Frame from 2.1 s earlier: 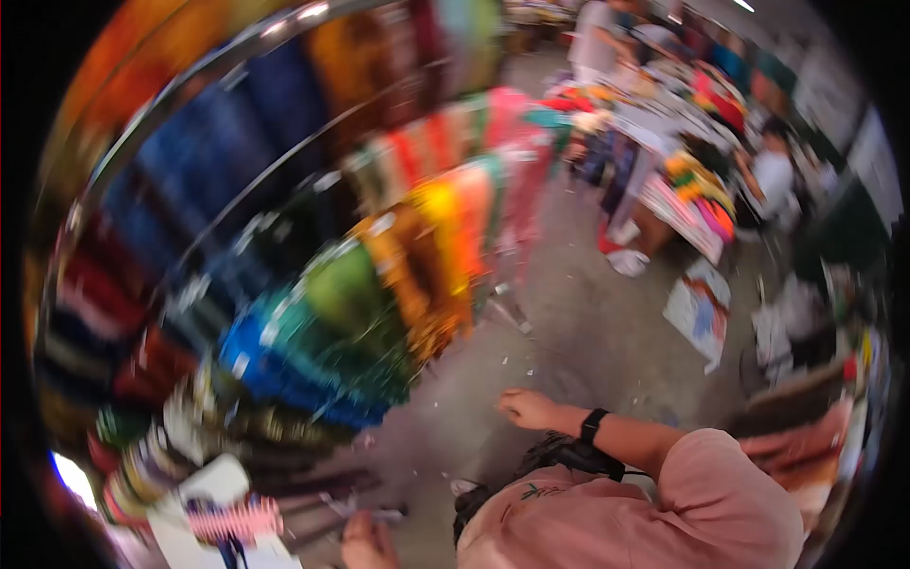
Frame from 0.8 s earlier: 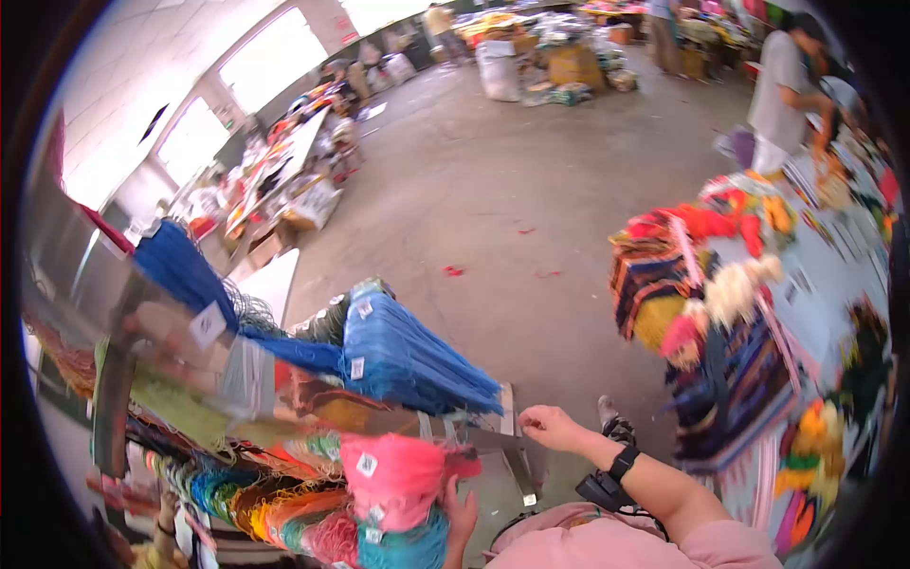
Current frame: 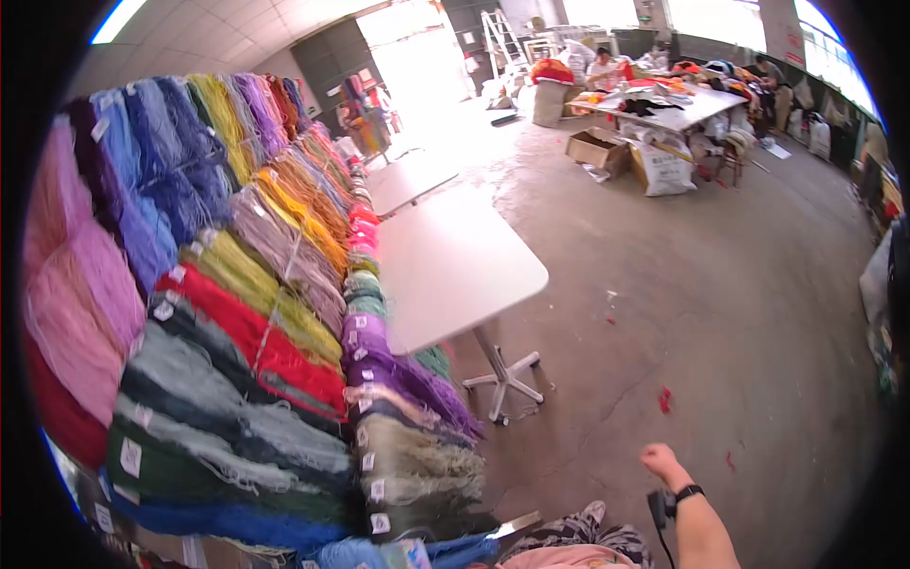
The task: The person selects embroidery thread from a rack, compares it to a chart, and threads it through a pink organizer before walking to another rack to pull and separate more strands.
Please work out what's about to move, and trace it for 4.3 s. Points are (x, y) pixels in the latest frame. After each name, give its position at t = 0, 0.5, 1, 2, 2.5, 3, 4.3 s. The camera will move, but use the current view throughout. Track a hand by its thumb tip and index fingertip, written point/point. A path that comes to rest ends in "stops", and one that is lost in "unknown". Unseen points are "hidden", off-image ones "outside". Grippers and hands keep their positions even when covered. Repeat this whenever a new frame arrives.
left hand: (469, 563)/(474, 564) (605, 361)/(600, 362) (554, 158)/(551, 163) (438, 101)/(438, 104) (384, 103)/(381, 105) (365, 113)/(364, 116) (356, 116)/(355, 118)
right hand: (643, 457)/(642, 456) (685, 311)/(684, 312) (574, 205)/(571, 207) (466, 123)/(465, 125) (385, 117)/(385, 119) (330, 127)/(328, 128) (332, 126)/(330, 127)

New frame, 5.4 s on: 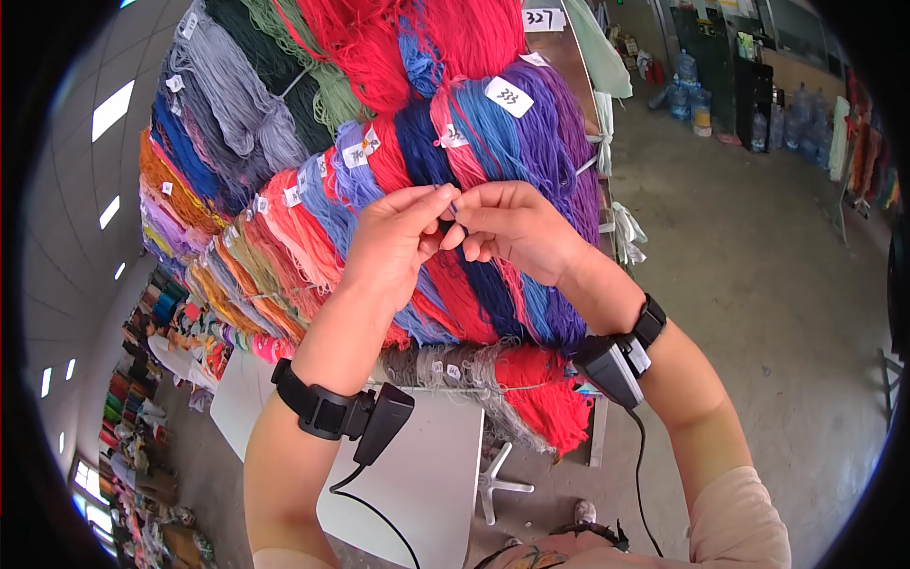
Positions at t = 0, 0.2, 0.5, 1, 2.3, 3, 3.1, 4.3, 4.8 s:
dark blue thread strands: (455, 213) (453, 215) (451, 218) (429, 243) outside (161, 492) (157, 474) (191, 378) (210, 326)
left hand: (444, 188)/(453, 196) (442, 187)/(441, 202) (437, 189)/(439, 205) (399, 203)/(417, 207) outside (206, 532)/(209, 533) (200, 513)/(202, 515) (194, 388)/(196, 386) (213, 335)/(214, 337)
right hand: (464, 209)/(451, 219) (466, 215)/(459, 219) (466, 215)/(461, 220) (464, 238)/(454, 241) outside (143, 488)/(145, 489) (138, 471)/(139, 472) (191, 377)/(192, 378) (206, 317)/(207, 319)

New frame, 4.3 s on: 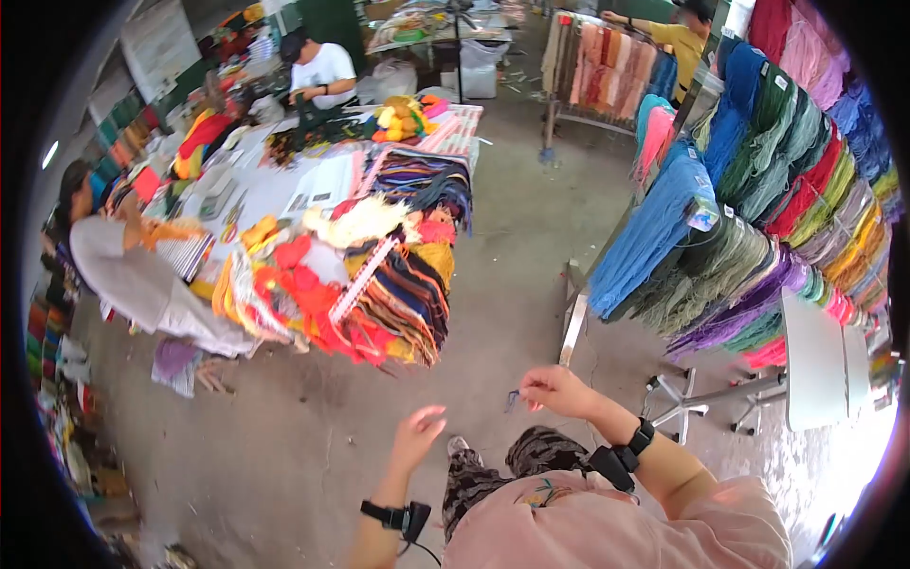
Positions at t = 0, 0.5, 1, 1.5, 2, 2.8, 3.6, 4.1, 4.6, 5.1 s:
dark blue thread strands: (513, 397) (514, 183) (566, 116) (607, 92) (698, 119) (796, 181) (798, 191) (795, 187) stops
pink thread organizer: hidden hidden hidden (790, 166) (790, 166) (797, 185) (798, 194) stops
left hand: (444, 424)/(442, 410) (503, 204)/(510, 211) (555, 123)/(558, 127) (595, 89)/(594, 92) (686, 114)/(684, 116) (793, 173)/(793, 178) (799, 185)/(798, 185) (797, 179)/(796, 180) (800, 176)/(801, 179) (798, 165)/(795, 164)
right hand: (524, 391)/(525, 393) (537, 140)/(533, 144) (597, 94)/(595, 95) (635, 87)/(633, 86) (722, 118)/(721, 117) (800, 174)/(801, 176) (797, 183)/(801, 185) stops

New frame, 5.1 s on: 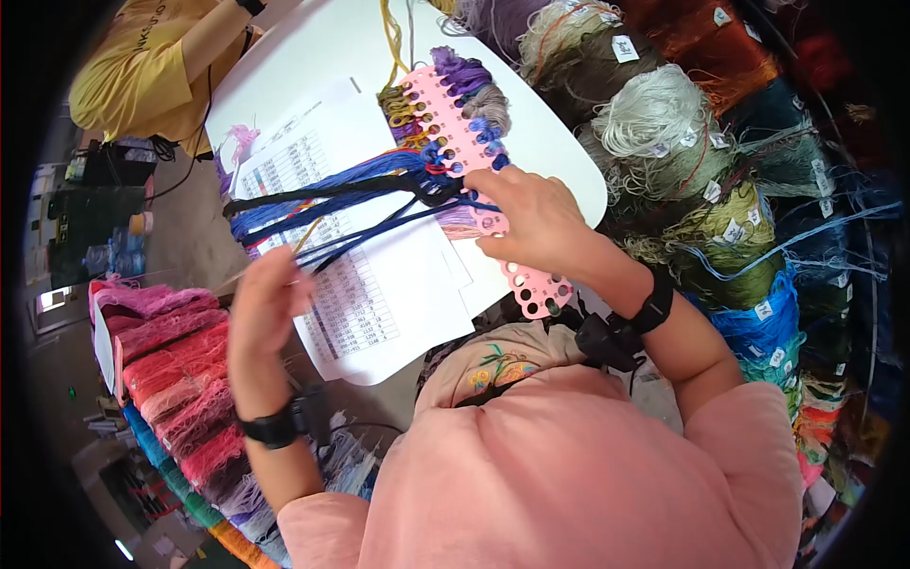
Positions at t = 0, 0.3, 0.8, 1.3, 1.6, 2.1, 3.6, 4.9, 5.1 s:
dark blue thread strands: (391, 225) (312, 268) stops
left hand: (278, 250)/(295, 265) (168, 344)/(174, 335) (333, 368)/(321, 349) (350, 378)/(337, 359) (352, 378)/(338, 357) (349, 377)/(338, 356) (350, 384)/(338, 364) (349, 386)/(336, 365) unknown
right hand: (494, 239)/(479, 184) (486, 239)/(474, 183) (484, 260)/(471, 215) (474, 259)/(465, 219) (476, 259)/(469, 221) (475, 258)/(471, 220) (469, 255)/(468, 221) unknown

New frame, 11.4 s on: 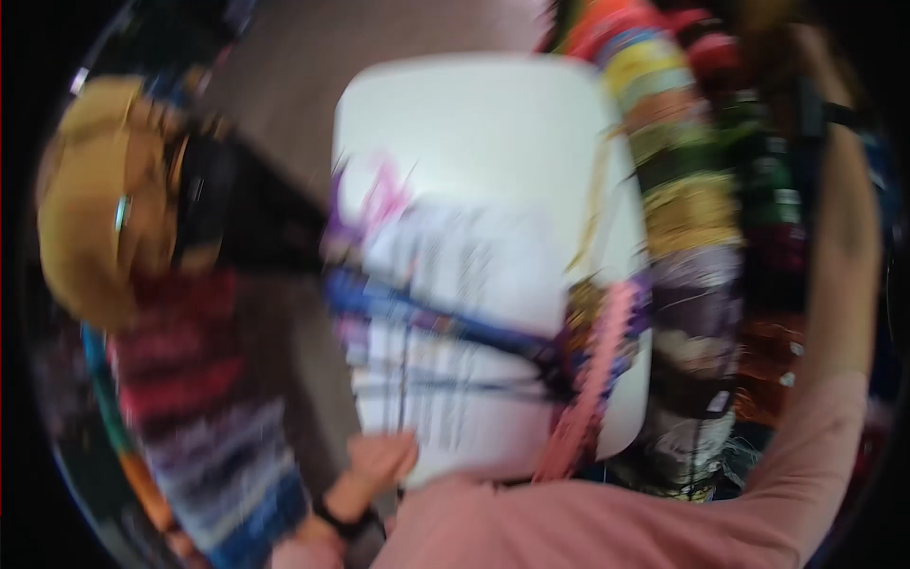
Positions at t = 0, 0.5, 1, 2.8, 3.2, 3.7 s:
olive-brown thread strands: hidden hidden hidden (782, 152) (601, 482) outside

